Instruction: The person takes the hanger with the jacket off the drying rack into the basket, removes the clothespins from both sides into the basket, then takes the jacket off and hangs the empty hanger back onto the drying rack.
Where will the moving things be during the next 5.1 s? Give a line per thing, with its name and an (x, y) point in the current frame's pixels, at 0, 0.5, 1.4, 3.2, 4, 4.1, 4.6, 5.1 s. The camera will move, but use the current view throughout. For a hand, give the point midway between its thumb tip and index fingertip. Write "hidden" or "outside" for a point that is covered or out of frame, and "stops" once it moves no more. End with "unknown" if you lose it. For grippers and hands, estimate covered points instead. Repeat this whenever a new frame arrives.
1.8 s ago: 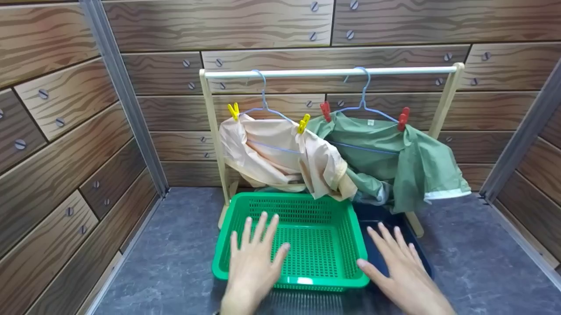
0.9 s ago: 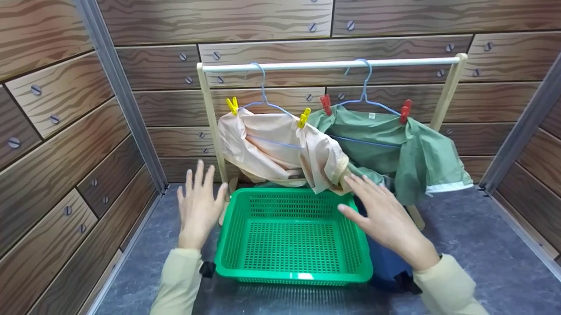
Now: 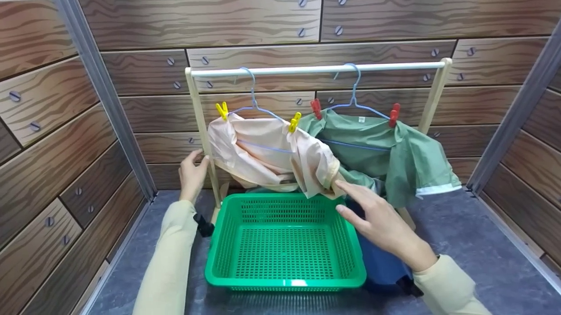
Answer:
pastel pink, orange and blue jacket: (272, 156) (272, 156) (272, 155) (290, 164) (281, 166) (278, 166) (279, 186) (281, 208)
blue wire hanger: (255, 108) (255, 108) (255, 108) (295, 117) (279, 121) (278, 120) (282, 145) (284, 182)
yellow clothespin: (295, 122) (295, 122) (295, 122) (343, 127) (330, 133) (330, 132) (339, 159) (341, 191)
yellow clothespin: (223, 110) (223, 110) (223, 110) (244, 124) (225, 132) (221, 131) (221, 155) (225, 195)
left hand: (217, 158) (218, 159) (216, 159) (212, 139) (226, 156) (223, 155) (221, 178) (227, 214)
right hand: (343, 199) (342, 167) (311, 139) (358, 143) (350, 153) (350, 153) (359, 180) (361, 208)

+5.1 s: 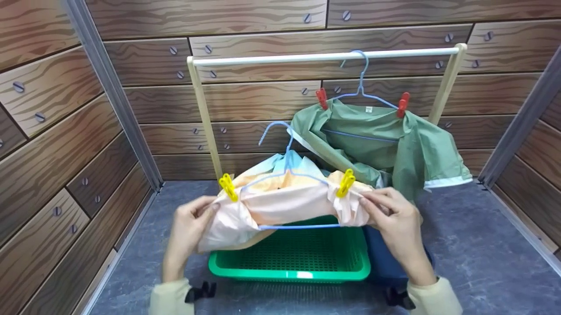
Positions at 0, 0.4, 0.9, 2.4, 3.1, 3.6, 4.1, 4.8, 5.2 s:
blue wire hanger: (288, 173) (293, 182) (283, 185) (295, 192) (291, 192) (284, 183) (286, 183) (291, 186) (292, 186)
yellow clothespin: (346, 183) (350, 193) (340, 196) (356, 210) (381, 202) (407, 209) (404, 220) (385, 265) (385, 265)
yellow clothespin: (229, 186) (235, 194) (224, 195) (234, 198) (231, 196) (224, 192) (226, 192) (231, 193) (232, 193)
right hand: (367, 201) (367, 209) (359, 212) (371, 211) (400, 205) (420, 210) (413, 221) (410, 213) (367, 218)

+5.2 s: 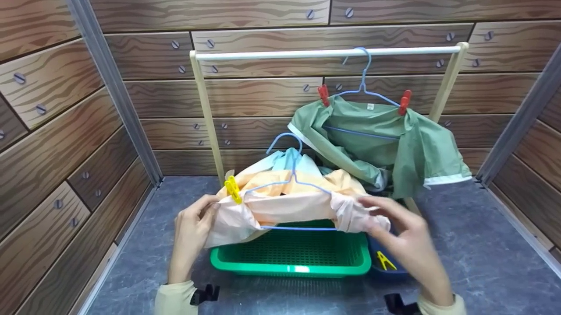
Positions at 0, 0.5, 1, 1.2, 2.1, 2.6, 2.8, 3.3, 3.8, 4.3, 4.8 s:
pastel pink, orange and blue jacket: (293, 199) (276, 178) (292, 212) (290, 214) (315, 195) (273, 208) (282, 213) (292, 199) stops
blue wire hanger: (294, 181) (294, 174) (297, 180) (296, 181) (297, 180) (299, 166) (298, 169) (296, 181) (295, 180) (293, 179) (298, 179)
yellow clothespin: (233, 189) (236, 190) (235, 188) (232, 188) (237, 184) (244, 185) (266, 191) (358, 210) (408, 209) (404, 217) hidden
right hand: (369, 213) (267, 204) (243, 188) (239, 192) (243, 183) (256, 184) (278, 192) (370, 213) (414, 212) (412, 213) (363, 208)

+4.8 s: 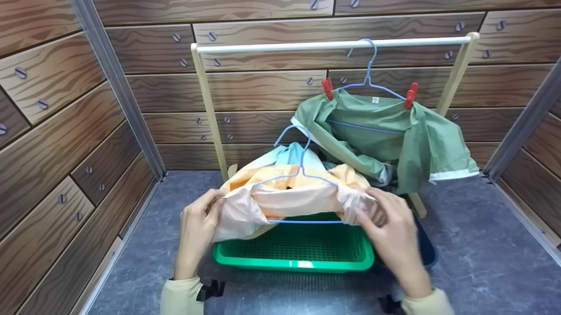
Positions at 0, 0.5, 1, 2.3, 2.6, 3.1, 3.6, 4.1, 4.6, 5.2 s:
blue wire hanger: (301, 174) (301, 175) (296, 172) (303, 172) (299, 171) (297, 168) (307, 176) (295, 169) (291, 162) (290, 158)
right hand: (367, 203) (369, 203) (378, 199) (381, 198) (387, 197) (389, 205) (387, 206) (390, 206) (344, 225) (331, 243)

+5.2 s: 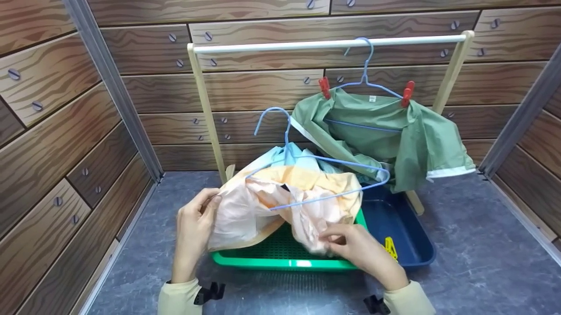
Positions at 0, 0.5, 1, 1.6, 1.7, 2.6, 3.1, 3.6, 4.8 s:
blue wire hanger: (288, 157) (292, 167) (301, 172) (298, 173) (299, 173) (316, 169) (330, 168) (337, 164) (328, 162)
left hand: (232, 199) (234, 200) (239, 197) (253, 193) (250, 193) (233, 191) (227, 194) (225, 199) (275, 233)
right hand: (330, 241) (377, 197) (379, 205) (380, 205) (380, 205) (393, 205) (404, 203) (407, 202) (400, 202)

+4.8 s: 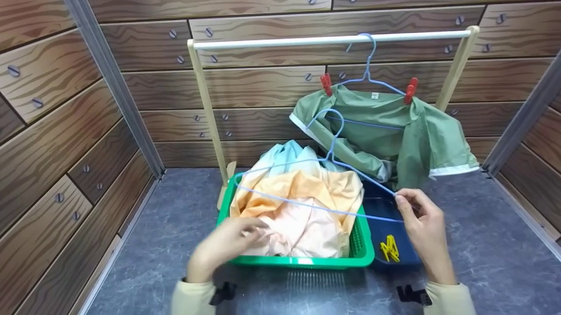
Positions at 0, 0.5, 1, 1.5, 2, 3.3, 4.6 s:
blue wire hanger: (330, 159) (325, 155) (323, 155) (315, 165) (315, 163) (285, 74) (279, 83)
left hand: (275, 231) (219, 163) (219, 138) stops
right hand: (401, 200) (398, 198) (398, 199) (392, 201) (392, 197) (355, 103) (354, 121)

